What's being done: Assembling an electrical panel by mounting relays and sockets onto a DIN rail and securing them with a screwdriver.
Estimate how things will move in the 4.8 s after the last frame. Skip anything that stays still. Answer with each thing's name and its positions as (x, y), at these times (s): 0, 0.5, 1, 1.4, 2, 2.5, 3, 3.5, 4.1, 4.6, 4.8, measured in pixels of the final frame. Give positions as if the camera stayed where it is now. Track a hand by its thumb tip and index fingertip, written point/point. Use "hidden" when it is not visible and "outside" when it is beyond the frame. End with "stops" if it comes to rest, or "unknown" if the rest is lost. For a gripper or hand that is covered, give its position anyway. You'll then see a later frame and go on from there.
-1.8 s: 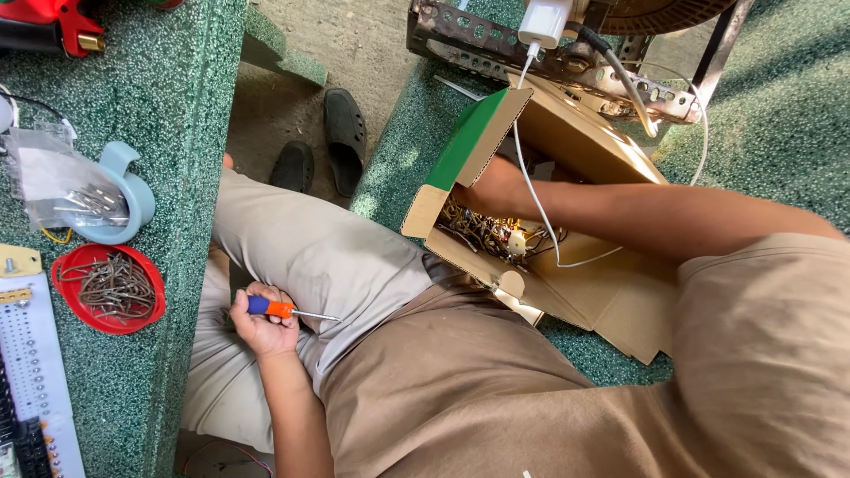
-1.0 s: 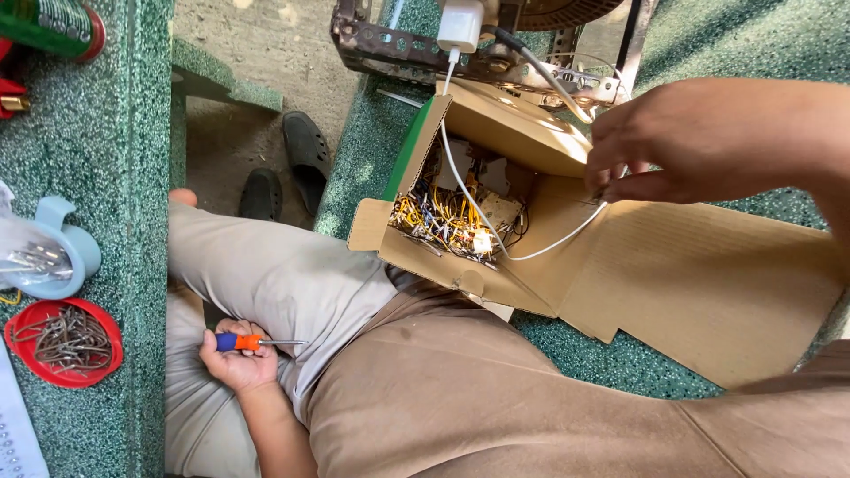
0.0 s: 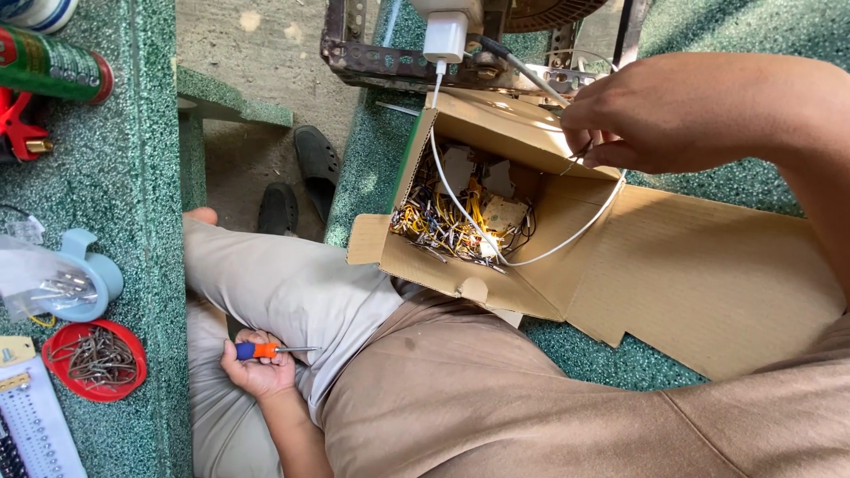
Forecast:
blue and orange screwdriver: (268, 351) (277, 344) (282, 337) stops
short jumper wire: (575, 159) (540, 101) (290, 263) (32, 411) hidden hidden hidden hidden hidden hidden hidden
left hand: (226, 342)/(255, 345) (233, 337)/(257, 338) (236, 330)/(259, 340) (239, 324)/(270, 330) (248, 316)/(275, 323) (237, 324)/(269, 327) stops
right hand: (587, 154)/(597, 163) (561, 120)/(563, 105) (315, 266)/(287, 259) (43, 400)/(30, 405) (373, 268)/(390, 272) (500, 181)/(496, 167) (485, 165)/(479, 160) (468, 175)/(477, 166) (489, 159)/(495, 157) (459, 175)/(470, 179) (457, 160)/(443, 158)

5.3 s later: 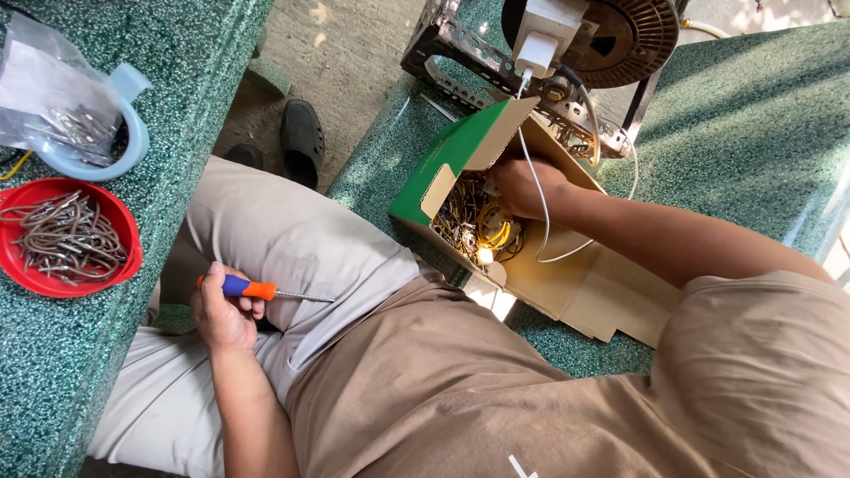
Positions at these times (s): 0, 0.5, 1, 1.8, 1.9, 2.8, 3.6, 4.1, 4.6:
blue and orange screwdriver: (266, 291) (268, 290) (266, 291) (268, 292) (269, 291) (270, 290) (518, 274) (513, 282) (235, 403)
grey modular fuse holders: hidden hidden hidden hidden hidden (540, 237) (651, 226) (539, 235) (165, 368)
left hand: (215, 265)/(246, 282) (216, 264)/(247, 282) (214, 265)/(245, 284) (217, 265)/(247, 283) (218, 265)/(248, 284) (220, 264)/(250, 284) (568, 286)/(533, 212) (558, 283)/(503, 164) (146, 414)/(158, 300)
right hand: (507, 195)/(513, 179) (521, 216)/(522, 206) (507, 207)/(499, 199) (529, 216)/(522, 210) (533, 219)/(521, 211) (527, 237)/(526, 226) (684, 267)/(665, 140) (671, 242)/(591, 181) (524, 211)/(527, 205)

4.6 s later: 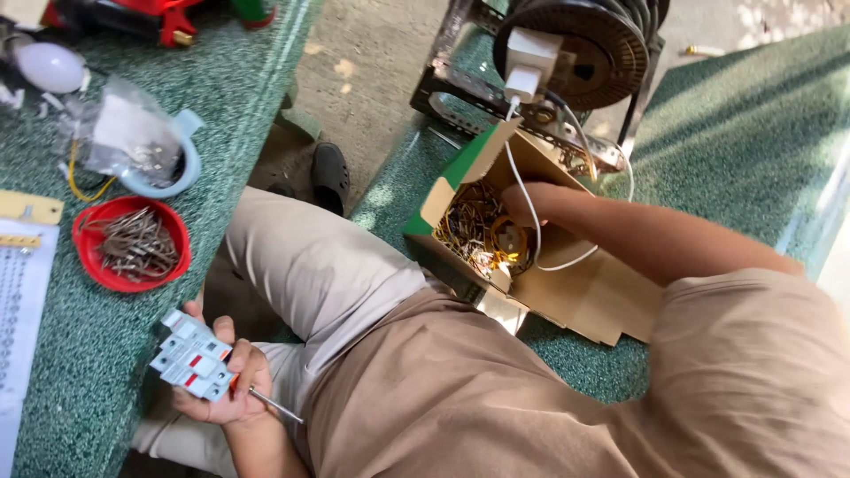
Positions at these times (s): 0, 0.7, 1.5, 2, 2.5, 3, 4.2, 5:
blue and orange screwdriver: (250, 390) (255, 374) (251, 394) (251, 409) (271, 379) (421, 296) (441, 275) (432, 274)
grey modular fuse holders: (195, 356) (219, 338) (221, 346) (238, 353) (267, 337) (445, 318) (460, 291) (453, 292)
short jumper wire: hidden hidden (535, 179) (119, 254) hidden hidden hidden hidden
left hand: (178, 390)/(194, 302) (202, 365)/(210, 297) (211, 375)/(181, 316) (225, 377)/(212, 308) (254, 360)/(259, 291) (432, 347)/(462, 270) (464, 314)/(478, 252) (453, 310)/(470, 253)
right hand: (523, 233)/(527, 228) (488, 181)/(489, 185) (535, 200)/(542, 192) (147, 255)/(151, 239) (569, 213)/(570, 216) (474, 221)/(477, 207) (471, 215)/(479, 209) (480, 235)/(471, 216)

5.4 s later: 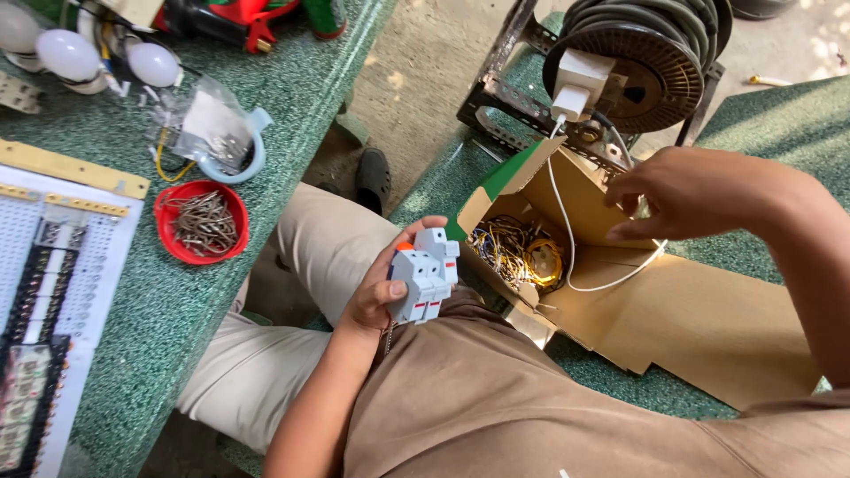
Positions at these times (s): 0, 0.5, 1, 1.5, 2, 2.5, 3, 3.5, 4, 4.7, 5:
blue and orange screwdriver: (390, 321) (385, 328) (391, 326) (394, 307) (368, 288) (360, 275) (343, 279) stops
grey modular fuse holders: (424, 276) (397, 265) (386, 266) (397, 257) (626, 241) (511, 205) hidden hidden hidden hidden hidden
left hand: (405, 288)/(443, 221) (378, 278)/(389, 194) (370, 272)/(375, 201) (385, 260)/(370, 218) (369, 248)/(342, 206) (360, 231)/(347, 210) (337, 230)/(336, 216) stops
right hand: (597, 246)/(599, 220) (433, 315)/(402, 204) (412, 300)/(382, 232) (420, 296)/(397, 222) (622, 260)/(587, 218) (531, 221)/(529, 204) (493, 213)/(497, 209) (501, 234)/(503, 232) (524, 230)/(522, 232) (559, 261)/(546, 258) (557, 273)/(542, 255)

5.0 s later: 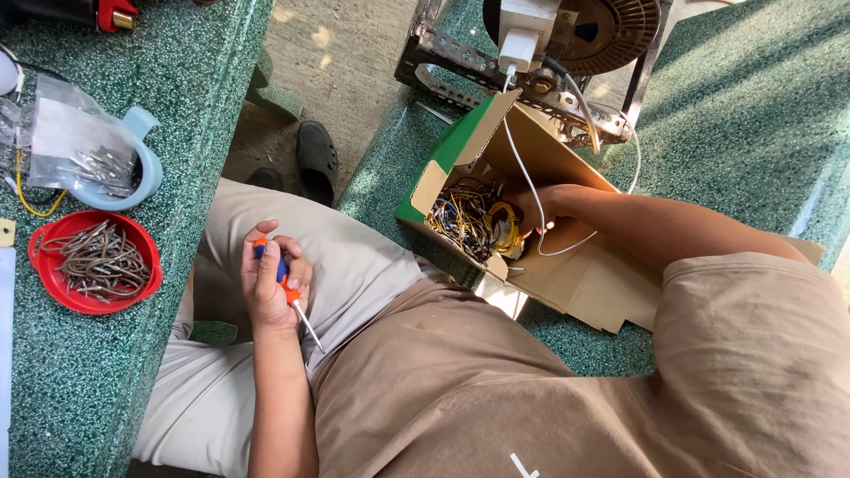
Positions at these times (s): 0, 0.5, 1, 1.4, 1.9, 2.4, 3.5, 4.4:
beige circuit breaker: hidden (496, 205) (479, 196) (475, 198) (475, 199) (470, 184) (467, 178) hidden
right hand: (522, 235)/(504, 218) (513, 204)/(506, 183) (487, 200)/(474, 182) (477, 201)/(466, 183) (489, 196)/(464, 185) (465, 203)/(464, 191) (460, 187)/(477, 185) (434, 169)/(459, 174)

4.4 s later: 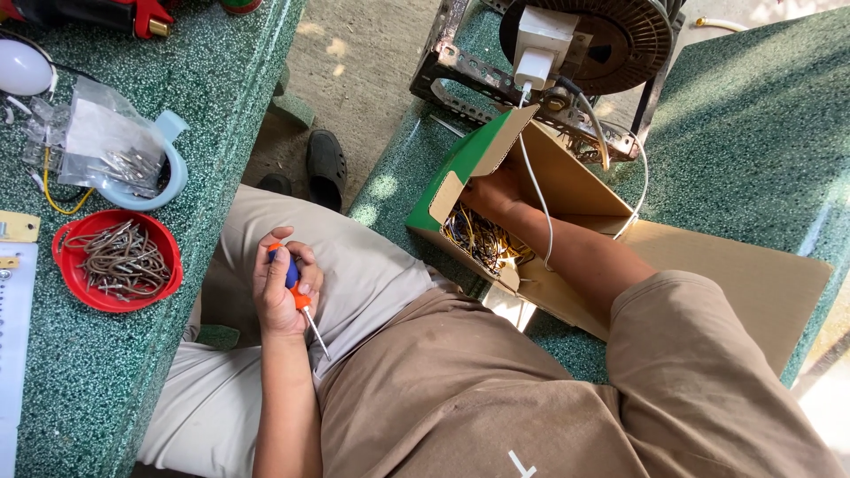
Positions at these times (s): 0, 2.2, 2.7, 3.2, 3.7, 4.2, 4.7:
blue and orange screwdriver: (301, 300) (285, 312) (287, 321) (218, 446) outside (257, 345) (243, 364)
white perforated relay panel: (15, 332) (15, 332) (15, 332) (15, 332) (15, 332) outside outside
left hand: (281, 249)/(286, 231) (256, 271)/(257, 257) (255, 276)/(261, 274) (228, 466)/(204, 384) outside outside outside

